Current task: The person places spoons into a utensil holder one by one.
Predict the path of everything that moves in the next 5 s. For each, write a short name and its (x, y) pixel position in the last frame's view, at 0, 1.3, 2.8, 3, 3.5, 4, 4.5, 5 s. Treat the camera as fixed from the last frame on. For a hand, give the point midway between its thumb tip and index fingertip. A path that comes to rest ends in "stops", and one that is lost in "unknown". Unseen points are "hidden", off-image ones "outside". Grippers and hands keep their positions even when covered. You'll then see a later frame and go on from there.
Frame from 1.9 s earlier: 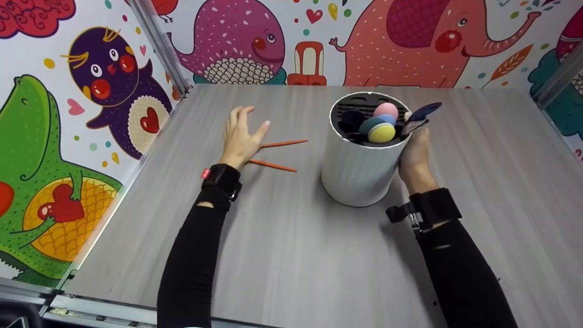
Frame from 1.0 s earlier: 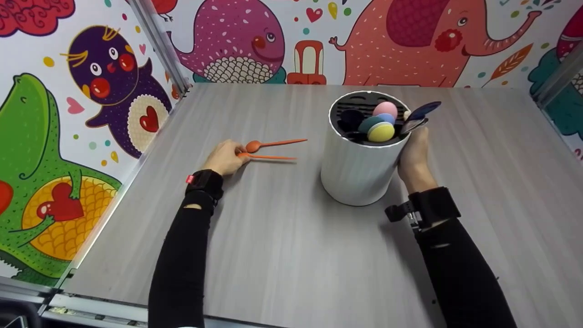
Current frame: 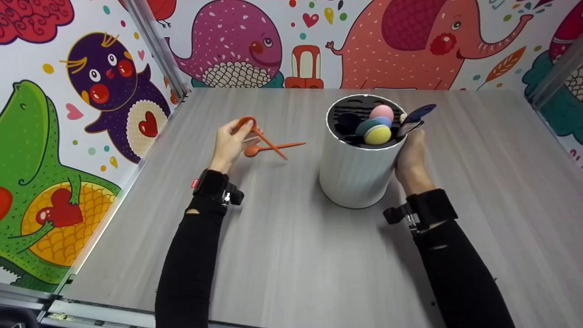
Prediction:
orange plastic spoon: (264, 138) (280, 99) (326, 100) (334, 107) (344, 108) (345, 114) (347, 119) (348, 124)
left hand: (254, 127) (293, 85) (326, 88) (334, 96) (347, 104) (353, 116) (352, 115) (331, 103)

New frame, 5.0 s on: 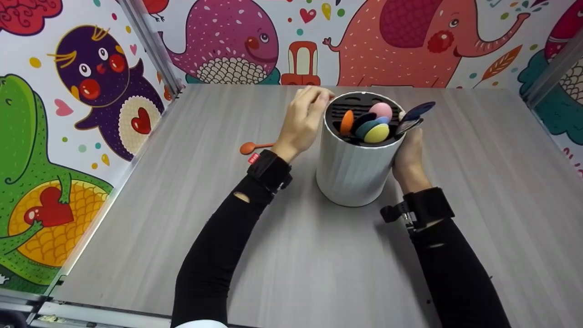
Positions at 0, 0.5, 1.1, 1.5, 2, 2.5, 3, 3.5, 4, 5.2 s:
orange plastic spoon: (265, 145) (265, 145) (265, 145) (274, 145) (271, 141) (274, 134) (295, 124) (273, 142) (285, 152) (325, 100)
left hand: (329, 101) (273, 105) (258, 137) (254, 149) (253, 152) (260, 135) (268, 119) (255, 98) (280, 95) (307, 51)

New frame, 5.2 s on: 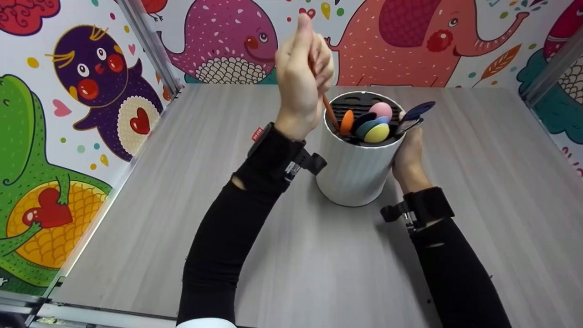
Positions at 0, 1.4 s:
orange plastic spoon: (325, 100) (344, 120)
left hand: (307, 50) (345, 109)

